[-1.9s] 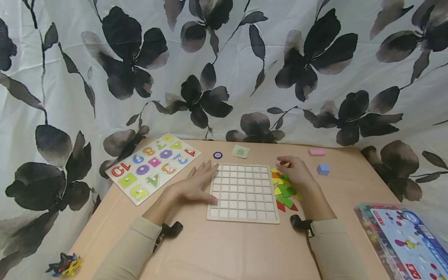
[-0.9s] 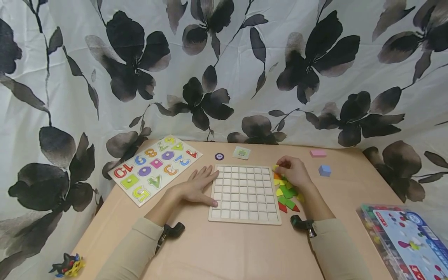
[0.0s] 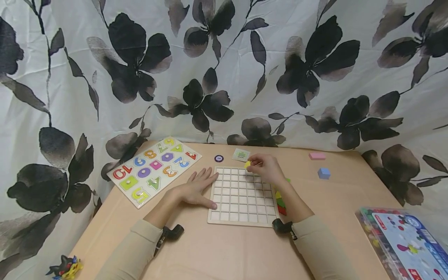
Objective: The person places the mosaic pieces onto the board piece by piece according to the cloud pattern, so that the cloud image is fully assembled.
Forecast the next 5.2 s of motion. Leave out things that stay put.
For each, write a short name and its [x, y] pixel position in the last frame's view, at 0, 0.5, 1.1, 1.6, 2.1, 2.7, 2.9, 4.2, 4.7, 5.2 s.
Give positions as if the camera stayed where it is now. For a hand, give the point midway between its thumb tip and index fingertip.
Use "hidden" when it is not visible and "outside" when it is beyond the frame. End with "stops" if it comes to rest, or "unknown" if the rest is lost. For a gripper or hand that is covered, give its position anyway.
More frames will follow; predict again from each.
yellow mosaic piece: [247, 164] [236, 173] [235, 178] stops
orange square mosaic piece: [277, 179] [277, 179] [277, 179] [277, 179] [277, 179] [277, 179] [276, 178] [243, 172] [242, 177] [243, 177]
right hand: [247, 165] [234, 175] [233, 179] [239, 173] [263, 163] [274, 176] [275, 177] [243, 173] [242, 177] [249, 170]

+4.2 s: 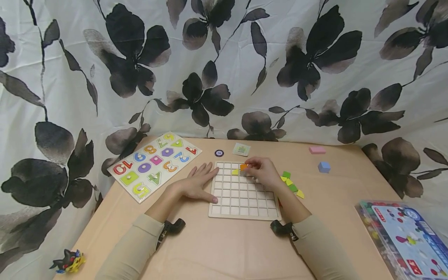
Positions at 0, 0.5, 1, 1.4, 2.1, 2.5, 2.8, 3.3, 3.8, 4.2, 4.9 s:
yellow mosaic piece: [283, 179] [283, 179] [283, 179] [283, 179] [283, 179] [283, 179] [283, 179] [282, 178] [282, 173] [270, 167] [254, 170]
right hand: [244, 168] [242, 172] [250, 164] [263, 160] [286, 169] [284, 173] [283, 175] [282, 179] [281, 174] [268, 167] [252, 167]

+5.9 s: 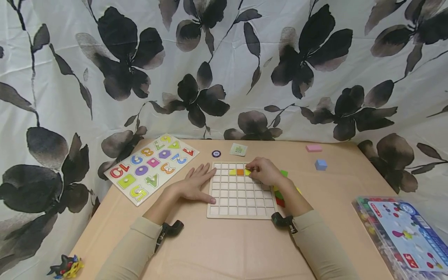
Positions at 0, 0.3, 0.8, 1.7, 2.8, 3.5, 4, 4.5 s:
yellow mosaic piece: [274, 178] [274, 178] [274, 178] [275, 178] [255, 169] [229, 173] [225, 178] [225, 179]
right hand: [246, 172] [251, 165] [266, 166] [273, 179] [254, 170] [228, 176] [224, 180] [228, 174]

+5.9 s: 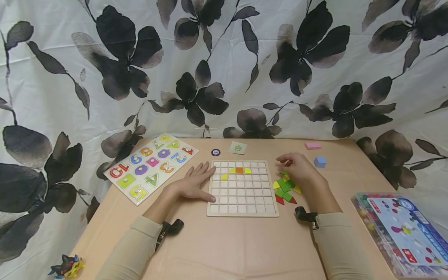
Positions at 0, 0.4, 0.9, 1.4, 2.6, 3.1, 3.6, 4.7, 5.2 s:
green square mosaic piece: [283, 172] [282, 170] [275, 165] [254, 164] [233, 176] stops
green square mosaic piece: [281, 183] [281, 183] [281, 183] [281, 183] [281, 183] [281, 183] [281, 183] [280, 183] [276, 175]
right hand: [277, 166] [279, 172] [274, 164] [254, 163] [232, 178] [238, 169] [259, 163] [278, 184] [276, 171]

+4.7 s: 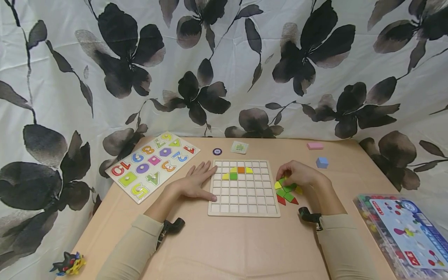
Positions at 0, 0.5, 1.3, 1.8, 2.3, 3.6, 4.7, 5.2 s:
green square mosaic piece: [282, 182] [279, 174] [261, 167] [248, 170] [243, 176] stops
right hand: [280, 183] [278, 171] [260, 167] [247, 170] [241, 176] [267, 165] [290, 185] [290, 186]

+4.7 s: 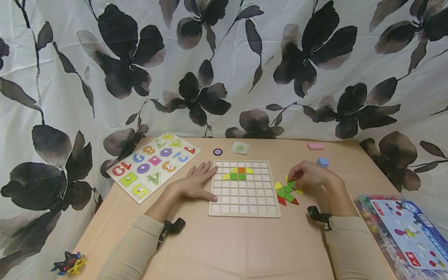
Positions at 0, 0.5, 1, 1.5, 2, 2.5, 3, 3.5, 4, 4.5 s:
green square mosaic piece: [291, 184] [291, 184] [291, 183] [286, 177] [268, 172] [256, 173] [250, 176] stops
right hand: [291, 185] [291, 186] [291, 184] [286, 174] [269, 173] [256, 175] [250, 178] [250, 178] [263, 166] [280, 166]

